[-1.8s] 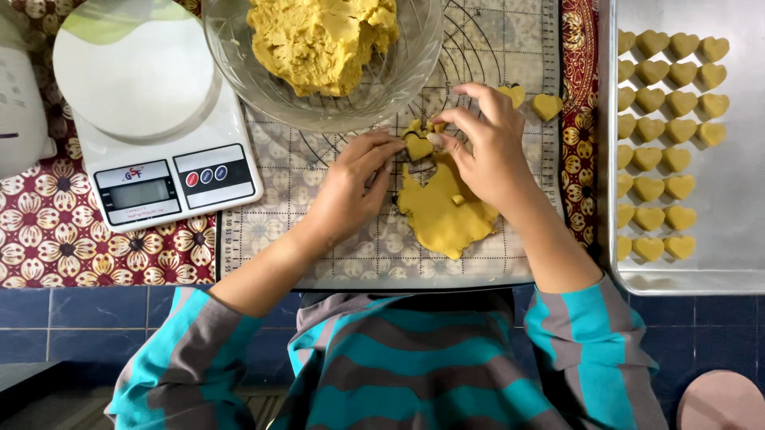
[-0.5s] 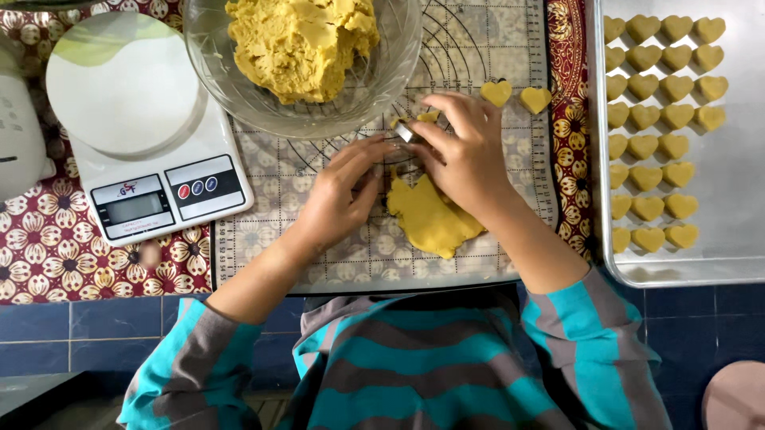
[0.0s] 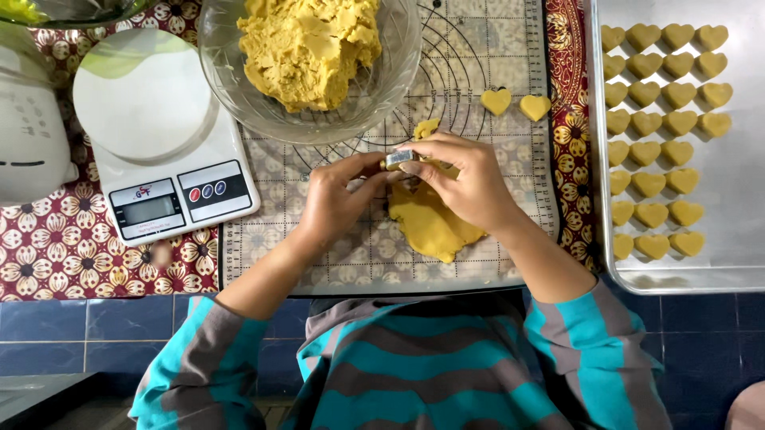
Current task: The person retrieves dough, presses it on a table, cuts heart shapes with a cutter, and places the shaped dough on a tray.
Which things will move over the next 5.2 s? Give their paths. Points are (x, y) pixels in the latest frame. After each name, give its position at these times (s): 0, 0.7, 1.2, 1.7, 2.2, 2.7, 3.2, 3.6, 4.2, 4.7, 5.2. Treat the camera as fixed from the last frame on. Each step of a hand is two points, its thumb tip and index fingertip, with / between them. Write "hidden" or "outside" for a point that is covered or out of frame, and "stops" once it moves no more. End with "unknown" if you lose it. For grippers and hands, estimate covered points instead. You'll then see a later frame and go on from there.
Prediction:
metal heart cookie cutter: (402, 159) (398, 161) (418, 141) (399, 159) (405, 167) (415, 159) (413, 162) (433, 153) (433, 149) (454, 141) (641, 89)
yellow dough heart: (402, 164) (398, 164) (417, 150) (398, 159) (406, 169) (415, 160) (413, 162) (433, 153) (432, 149) (450, 140) (476, 80)
left hand: (393, 178)/(390, 153) (400, 176)/(396, 165) (393, 174)/(391, 155) (400, 177)/(408, 156) (398, 181)/(390, 137) (397, 178)/(386, 128) (419, 178)/(408, 129) (430, 165)/(412, 120) (433, 157)/(410, 112) (448, 149)/(441, 103) (483, 91)/(486, 80)
right hand: (405, 164)/(400, 151) (404, 165)/(403, 154) (424, 150)/(424, 141) (410, 175)/(400, 164) (397, 182)/(404, 156) (408, 170)/(414, 141) (403, 182)/(413, 148) (424, 167)/(447, 135) (423, 167)/(452, 142) (440, 158)/(457, 128) (616, 104)/(660, 73)

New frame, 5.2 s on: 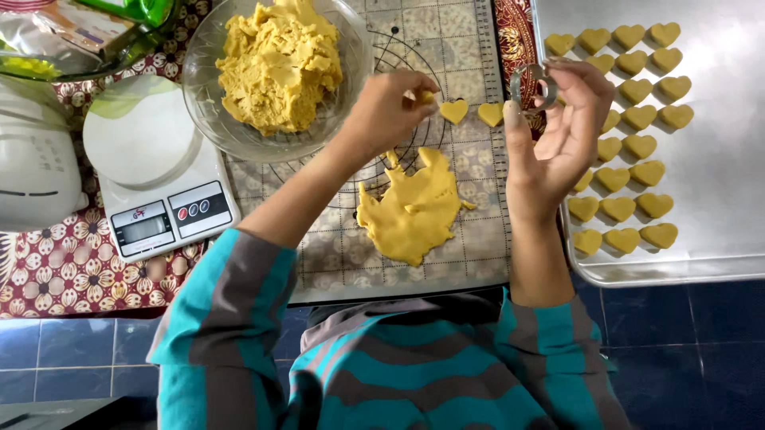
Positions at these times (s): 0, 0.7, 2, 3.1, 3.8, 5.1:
metal heart cookie cutter: (533, 88) (451, 117) (398, 186) (405, 193) (404, 189) (397, 169)
yellow dough heart: (426, 96) (428, 113) stops
yellow dough heart: hidden hidden hidden hidden (404, 189) (398, 168)
left hand: (434, 105)/(436, 95) (396, 123)/(411, 89) (361, 165)/(377, 141) (365, 164)/(375, 140) (368, 159)/(379, 138) (358, 155)/(372, 137)
right hand: (514, 103)/(547, 72) (449, 130)/(465, 96) (418, 204)/(401, 179) (400, 196)/(411, 182) (396, 199)/(421, 157) (388, 178)/(412, 160)

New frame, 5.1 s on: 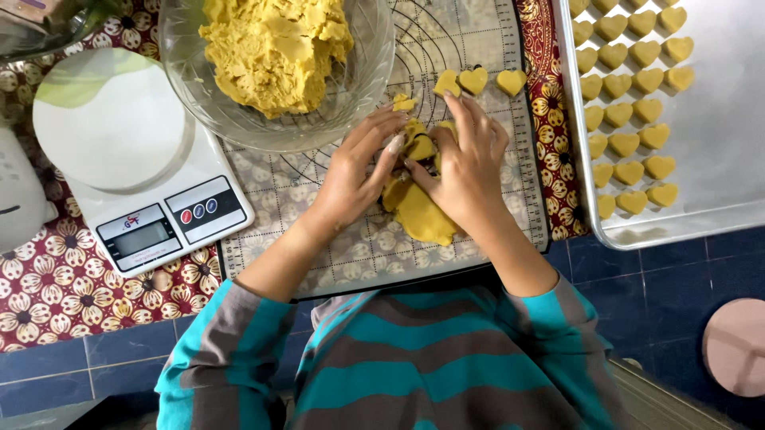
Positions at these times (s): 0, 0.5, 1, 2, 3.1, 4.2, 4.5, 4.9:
metal heart cookie cutter: (420, 149) (417, 152) (412, 159) (417, 163) (421, 164) (610, 149) (609, 148) (490, 164)
yellow dough heart: (421, 148) (418, 152) (413, 160) (417, 163) (420, 164) (513, 51) (501, 58) (503, 53)
small yellow dough scrap: hidden (405, 132) (396, 137) (351, 146) stops
left hand: (396, 143)/(407, 120) (411, 155)/(407, 118) (396, 145)/(399, 130) (417, 175)/(412, 129) (413, 177)/(417, 121) (521, 57)/(519, 38) (501, 54)/(500, 54) (486, 87)/(495, 54)
right hand: (410, 159)/(435, 139) (411, 163)/(428, 137) (403, 173)/(413, 139) (401, 170)/(415, 139) (408, 168)/(427, 151) (610, 166)/(605, 137) (610, 164)/(607, 135) (483, 169)/(504, 136)

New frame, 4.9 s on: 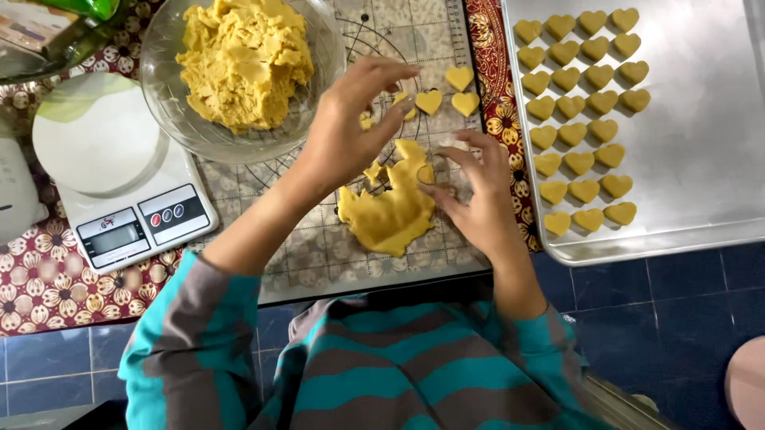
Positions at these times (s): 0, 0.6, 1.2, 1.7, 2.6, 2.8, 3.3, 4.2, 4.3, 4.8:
metal heart cookie cutter: (432, 174) (413, 174) (412, 172) (411, 171) (411, 164) (413, 160) (415, 156) (398, 150) stops
yellow dough heart: hidden hidden (388, 155) (388, 155) (388, 155) (388, 155) (388, 155) (373, 145) (368, 142) (353, 141)
left hand: (412, 102)/(419, 73) (363, 151)/(371, 137) (363, 161)/(372, 151) (366, 160)/(374, 149) (355, 153)/(364, 146) (353, 151)/(363, 144) (343, 149)/(360, 145) (354, 151)/(368, 147) (352, 152)/(366, 145) (346, 145)/(361, 143)
right hand: (426, 180)/(442, 149) (400, 192)/(420, 155) (411, 179)/(423, 163) (406, 177)/(421, 166) (407, 166)/(432, 135) (413, 163)/(433, 132) (439, 149)/(440, 133) (413, 136)/(420, 123) (406, 129)/(407, 124) (402, 149)/(397, 137)

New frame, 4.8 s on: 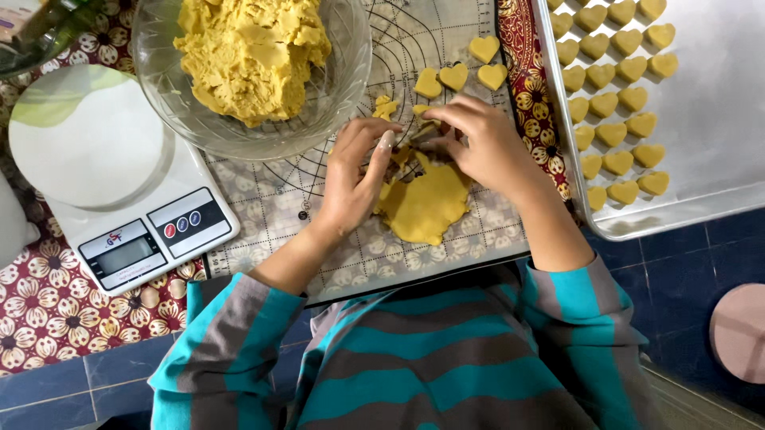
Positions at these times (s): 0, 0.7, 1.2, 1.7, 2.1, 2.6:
metal heart cookie cutter: (427, 133) (408, 136) (408, 138) (406, 138) (432, 129) (398, 146)
yellow dough heart: (417, 137) (403, 139) (408, 134) (409, 126) (439, 112) (399, 126)
left hand: (386, 139)/(398, 135) (404, 148)/(397, 131) (407, 153)/(400, 136) (403, 150)/(397, 135) (404, 164)/(407, 115) (398, 152)/(394, 105)
right hand: (434, 137)/(429, 124) (409, 137)/(410, 126) (409, 147)/(411, 133) (409, 150)/(413, 137) (440, 129)/(438, 119) (405, 144)/(398, 110)

